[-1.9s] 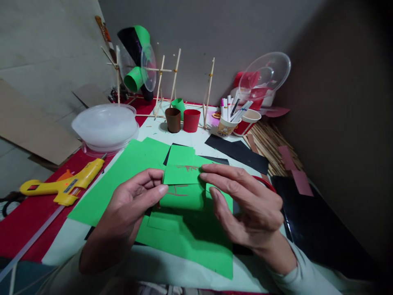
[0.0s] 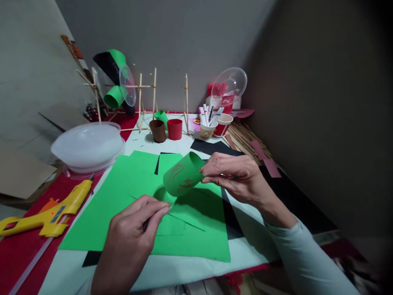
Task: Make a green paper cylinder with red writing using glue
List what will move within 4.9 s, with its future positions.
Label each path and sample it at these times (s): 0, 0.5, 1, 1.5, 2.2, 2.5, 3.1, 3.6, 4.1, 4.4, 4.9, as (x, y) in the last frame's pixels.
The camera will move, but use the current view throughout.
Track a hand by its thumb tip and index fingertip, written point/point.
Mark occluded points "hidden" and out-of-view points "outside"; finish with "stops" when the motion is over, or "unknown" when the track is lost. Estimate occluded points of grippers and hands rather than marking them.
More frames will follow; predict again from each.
green paper strip with red writing: (183, 175) (215, 216) (180, 175) (174, 167) (168, 178) (170, 182) (172, 195) (178, 201) (174, 201) (169, 204) (163, 207)
left hand: (169, 205)/(175, 211) (167, 230)/(180, 233) (169, 234)/(178, 234) (162, 226)/(172, 225) (150, 190)/(139, 173) (141, 184)/(151, 178) (151, 186)/(149, 184) (156, 190)/(155, 190) (154, 189)/(154, 188) (150, 188)/(152, 186) (147, 185)/(153, 180)
right hand: (203, 181)/(201, 184) (236, 195)/(232, 195) (189, 179)/(192, 190) (186, 164)/(187, 167) (177, 169)/(185, 178) (176, 175)/(186, 177) (179, 171)/(184, 174) (180, 168)/(184, 170) (182, 172)/(185, 173) (178, 177)/(185, 176) (172, 180)/(180, 173)

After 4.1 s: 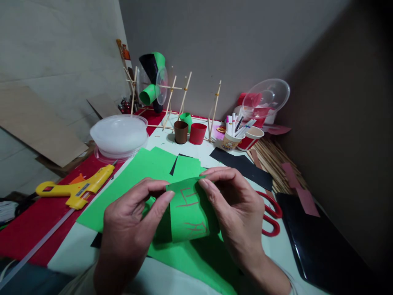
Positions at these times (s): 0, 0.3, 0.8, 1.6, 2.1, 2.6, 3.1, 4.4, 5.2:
green paper strip with red writing: (189, 211) (183, 211) (176, 213) (196, 196) (197, 192) (193, 204) (166, 194) (185, 218) (188, 220)
left hand: (170, 191)/(171, 190) (166, 189)/(169, 188) (165, 185)/(172, 182) (186, 201)/(178, 193) (182, 198)/(173, 195) (182, 193)/(179, 194) (161, 179)/(150, 184) (172, 196)/(174, 206) (172, 193)/(177, 202)
right hand: (202, 180)/(206, 183) (197, 185)/(205, 186) (190, 187)/(200, 181) (204, 174)/(208, 180) (208, 171)/(210, 178) (200, 179)/(204, 186) (176, 206)/(181, 200) (192, 179)/(191, 191) (200, 183)/(197, 195)

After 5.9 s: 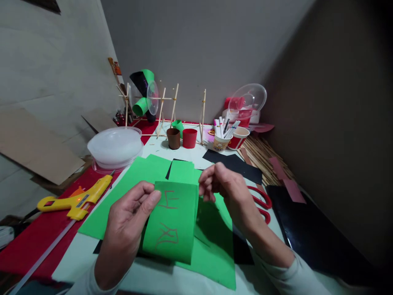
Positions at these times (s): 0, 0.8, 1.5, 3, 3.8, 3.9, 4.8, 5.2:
green paper strip with red writing: (172, 221) (169, 218) (180, 203) (170, 207) (159, 213) (158, 214) (155, 207) (160, 208)
red-handled scissors: (258, 199) (258, 199) (258, 199) (258, 199) (242, 192) (245, 196) (274, 201) (224, 214)
left hand: (159, 191)/(155, 198) (160, 191)/(160, 198) (166, 220)/(185, 206) (172, 192)/(162, 192) unknown
right hand: (210, 164)/(201, 185) (184, 192)/(196, 212) (192, 190)/(188, 193) (189, 191)/(192, 204) (231, 189)/(229, 193) (245, 202)/(240, 198) (257, 200)/(253, 175) (206, 225)/(208, 215)

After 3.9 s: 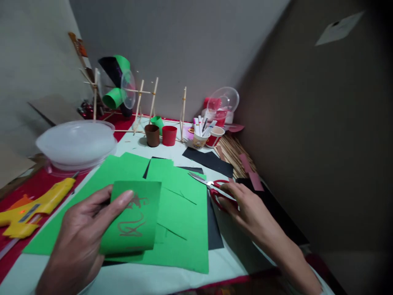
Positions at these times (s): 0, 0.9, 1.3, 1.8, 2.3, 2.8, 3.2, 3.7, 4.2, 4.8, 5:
green paper strip with red writing: (134, 216) (130, 210) (135, 210) (146, 210) (146, 212) (147, 210) (146, 211) (144, 216) (151, 220) stops
red-handled scissors: (220, 190) (242, 192) (199, 209) (197, 210) (198, 210) (197, 212) (197, 212) (199, 214) (196, 216) stops
left hand: (138, 195)/(128, 189) (140, 181)/(136, 180) (146, 179)/(144, 170) (158, 183)/(157, 178) (158, 184)/(156, 180) (159, 185)/(149, 189) (158, 186)/(156, 180) (157, 189)/(153, 187) (163, 192)/(161, 196) (163, 196)/(160, 207) (163, 196)/(159, 209)
right hand: (219, 196)/(216, 192) (229, 193)/(226, 171) (183, 222)/(186, 211) (185, 223)/(190, 219) (183, 221)/(195, 224) (187, 223)/(195, 222) (184, 225)/(192, 226) (183, 220)/(189, 226) (180, 228)/(194, 231) (175, 225)/(195, 231) (175, 229)/(192, 231)

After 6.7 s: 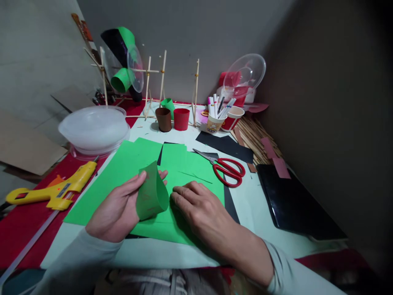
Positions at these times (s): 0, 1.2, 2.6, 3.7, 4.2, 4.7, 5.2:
green paper strip with red writing: (152, 193) (154, 194) (159, 190) (195, 166) (190, 171) (186, 167) (181, 169)
left hand: (147, 176)/(160, 171) (151, 178)/(162, 172) (157, 170)/(152, 173) (178, 159)/(171, 166) (180, 167)/(172, 176) (175, 165)/(164, 167) (171, 165)/(165, 152)
right hand: (174, 207)/(173, 204) (246, 247)/(245, 256) (241, 230)/(267, 261) (203, 173)/(206, 169) (207, 172)/(205, 164) (209, 166)/(211, 164) (202, 169)/(191, 174)

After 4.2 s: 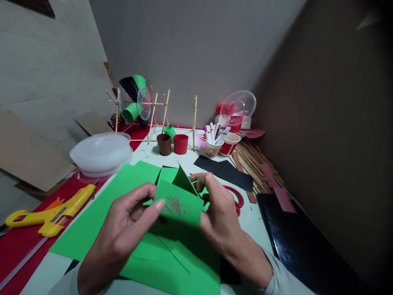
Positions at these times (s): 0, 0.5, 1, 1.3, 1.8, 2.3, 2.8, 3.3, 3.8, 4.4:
green paper strip with red writing: (179, 202) (175, 198) (170, 199) (169, 200) (172, 201) (178, 197) (184, 186) (178, 189) (182, 193) (183, 195)
left hand: (168, 198)/(160, 207) (163, 196)/(154, 197) (161, 195)/(156, 182) (157, 193)/(162, 183) (163, 192)/(164, 178) (178, 208)/(186, 215) (168, 192)/(162, 193) (176, 197)/(159, 194) (176, 203)/(166, 201) (178, 204)/(175, 204)
right hand: (198, 202)/(194, 196) (200, 197)/(201, 195) (192, 199)/(182, 205) (188, 203)/(179, 208) (198, 210)/(185, 192) (181, 211)/(178, 216) (196, 188)/(199, 197) (194, 193)/(197, 202) (183, 201)/(196, 171) (187, 198)/(183, 202)

